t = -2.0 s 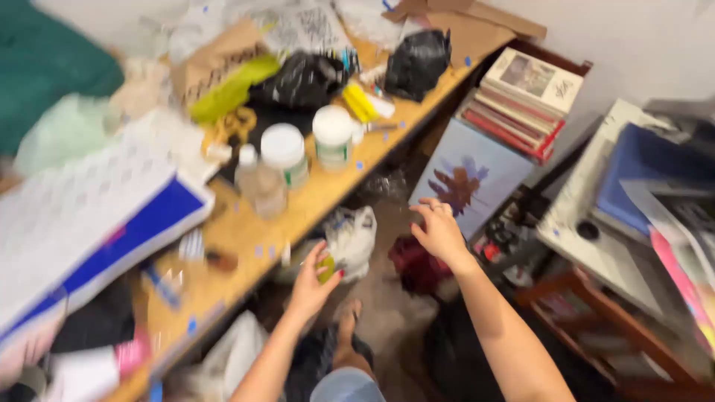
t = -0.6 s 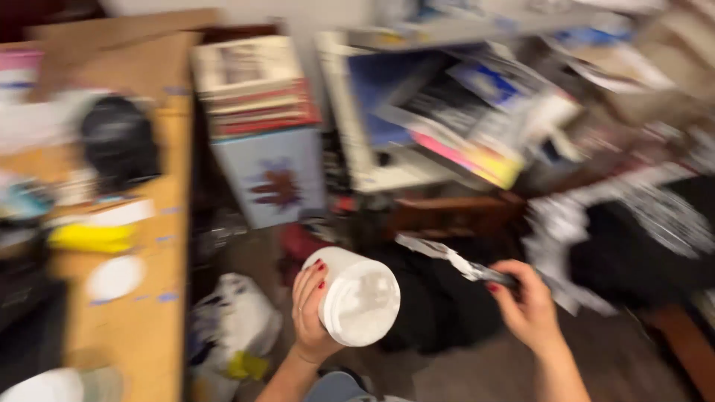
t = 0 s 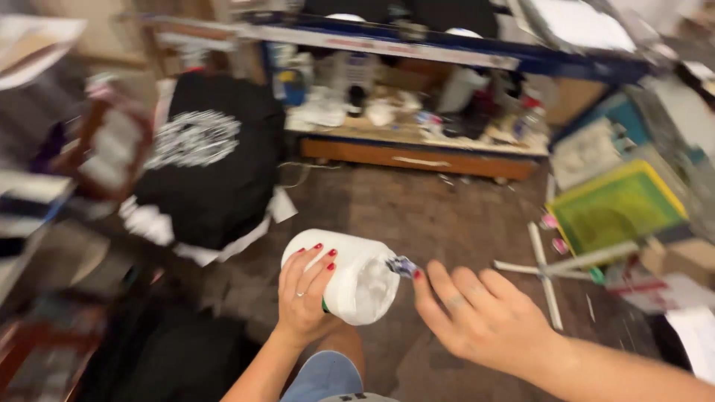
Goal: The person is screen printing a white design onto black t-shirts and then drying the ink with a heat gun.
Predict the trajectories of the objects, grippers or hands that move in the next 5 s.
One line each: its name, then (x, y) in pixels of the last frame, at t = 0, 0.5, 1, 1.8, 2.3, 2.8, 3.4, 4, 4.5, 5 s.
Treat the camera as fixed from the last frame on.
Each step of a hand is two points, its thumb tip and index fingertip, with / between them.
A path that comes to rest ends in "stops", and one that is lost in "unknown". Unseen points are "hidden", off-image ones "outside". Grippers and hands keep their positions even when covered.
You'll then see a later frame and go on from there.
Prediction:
white ink jar with green label: (341, 276) (494, 55) outside outside outside outside outside outside outside outside
ink spatula with dark handle: (402, 267) (549, 61) outside outside outside outside outside outside outside outside
left hand: (355, 295)/(331, 269) (477, 109)/(468, 76) (559, 48)/(555, 20) outside outside outside outside outside outside outside
right hand: (431, 300)/(423, 281) (559, 101)/(560, 96) (635, 10)/(628, 10) outside outside (560, 17)/(555, 12) outside outside outside outside

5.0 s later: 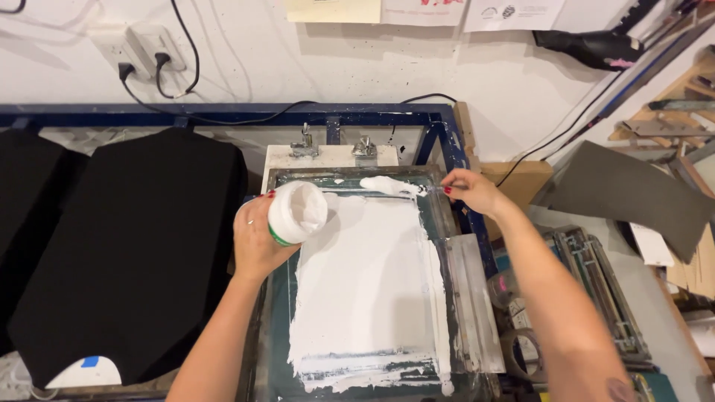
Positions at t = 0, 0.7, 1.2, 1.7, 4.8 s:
white ink jar with green label: (290, 216) (290, 223) (302, 232) (311, 245) hidden
ink spatula with dark handle: (426, 189) (439, 198) (417, 223) (416, 254) hidden
left hand: (296, 231)/(274, 197) (296, 242)/(269, 206) (308, 256)/(282, 217) (323, 276)/(286, 231) unknown
right hand: (445, 192)/(440, 184) (462, 206)/(457, 199) (454, 235)/(445, 226) (452, 270)/(446, 269) unknown

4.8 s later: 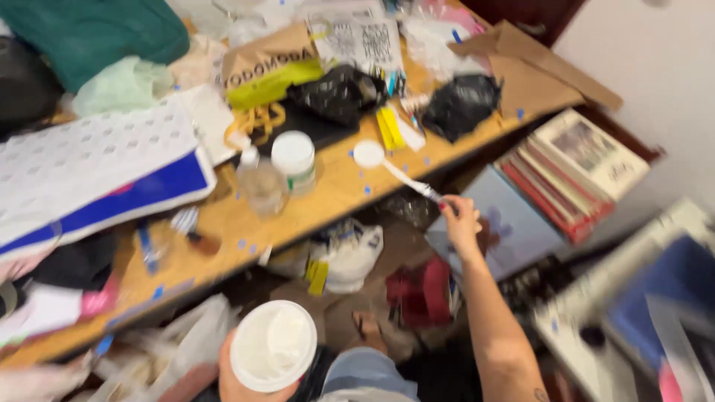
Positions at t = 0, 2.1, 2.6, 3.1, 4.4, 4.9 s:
left hand: (312, 354)/(248, 315) outside outside unknown

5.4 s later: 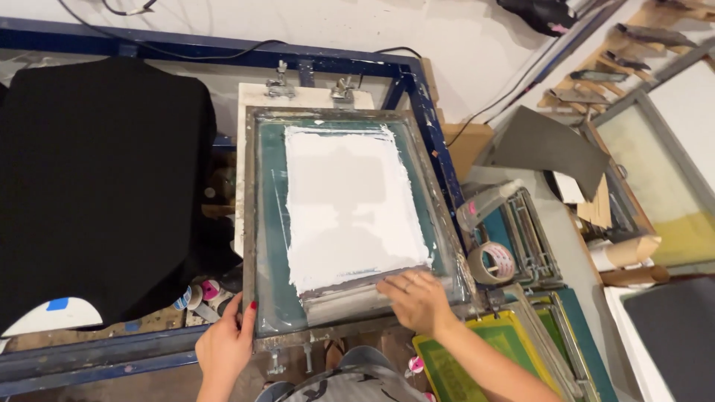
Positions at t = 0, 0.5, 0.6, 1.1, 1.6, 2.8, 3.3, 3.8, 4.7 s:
metal squeegee: (363, 298) (448, 215) (450, 219) (448, 223) hidden hidden hidden hidden hidden
left hand: (251, 307)/(241, 295) (249, 303)/(241, 293) (248, 304)/(241, 294) (249, 313)/(228, 287) outside unknown
right hand: (391, 294)/(376, 283) (446, 214)/(460, 206) (447, 218)/(461, 210) (454, 225)/(469, 205) (129, 395)/outside unknown

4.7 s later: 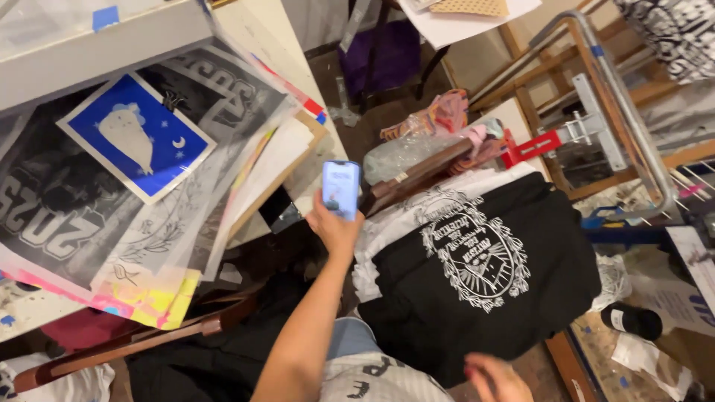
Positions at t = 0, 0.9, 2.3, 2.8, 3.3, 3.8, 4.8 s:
smartphone in blue case: (340, 191) (619, 401) outside (596, 398) outside stops
left hand: (356, 215)/(317, 191) outside/(563, 368) outside/(559, 374) outside/(553, 370) outside/(552, 373) stops
right hand: (470, 373)/(467, 358) outside/(610, 353) outside/(605, 368) outside/(598, 359) outside/(598, 366) outside/(587, 354) outside/(586, 361)

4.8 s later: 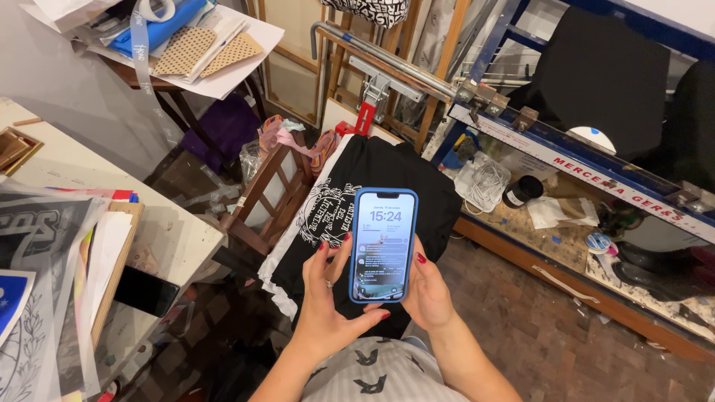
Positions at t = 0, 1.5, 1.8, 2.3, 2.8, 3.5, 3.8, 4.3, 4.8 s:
smartphone in blue case: (383, 246) (383, 245) (383, 243) (383, 242) (382, 244) (383, 245) (369, 248) stops
right hand: (414, 253)/(387, 226) (412, 252)/(390, 222) (411, 250)/(389, 221) (412, 249)/(389, 221) (412, 250)/(390, 222) (411, 253)/(388, 228) (396, 258)/(375, 231) stops

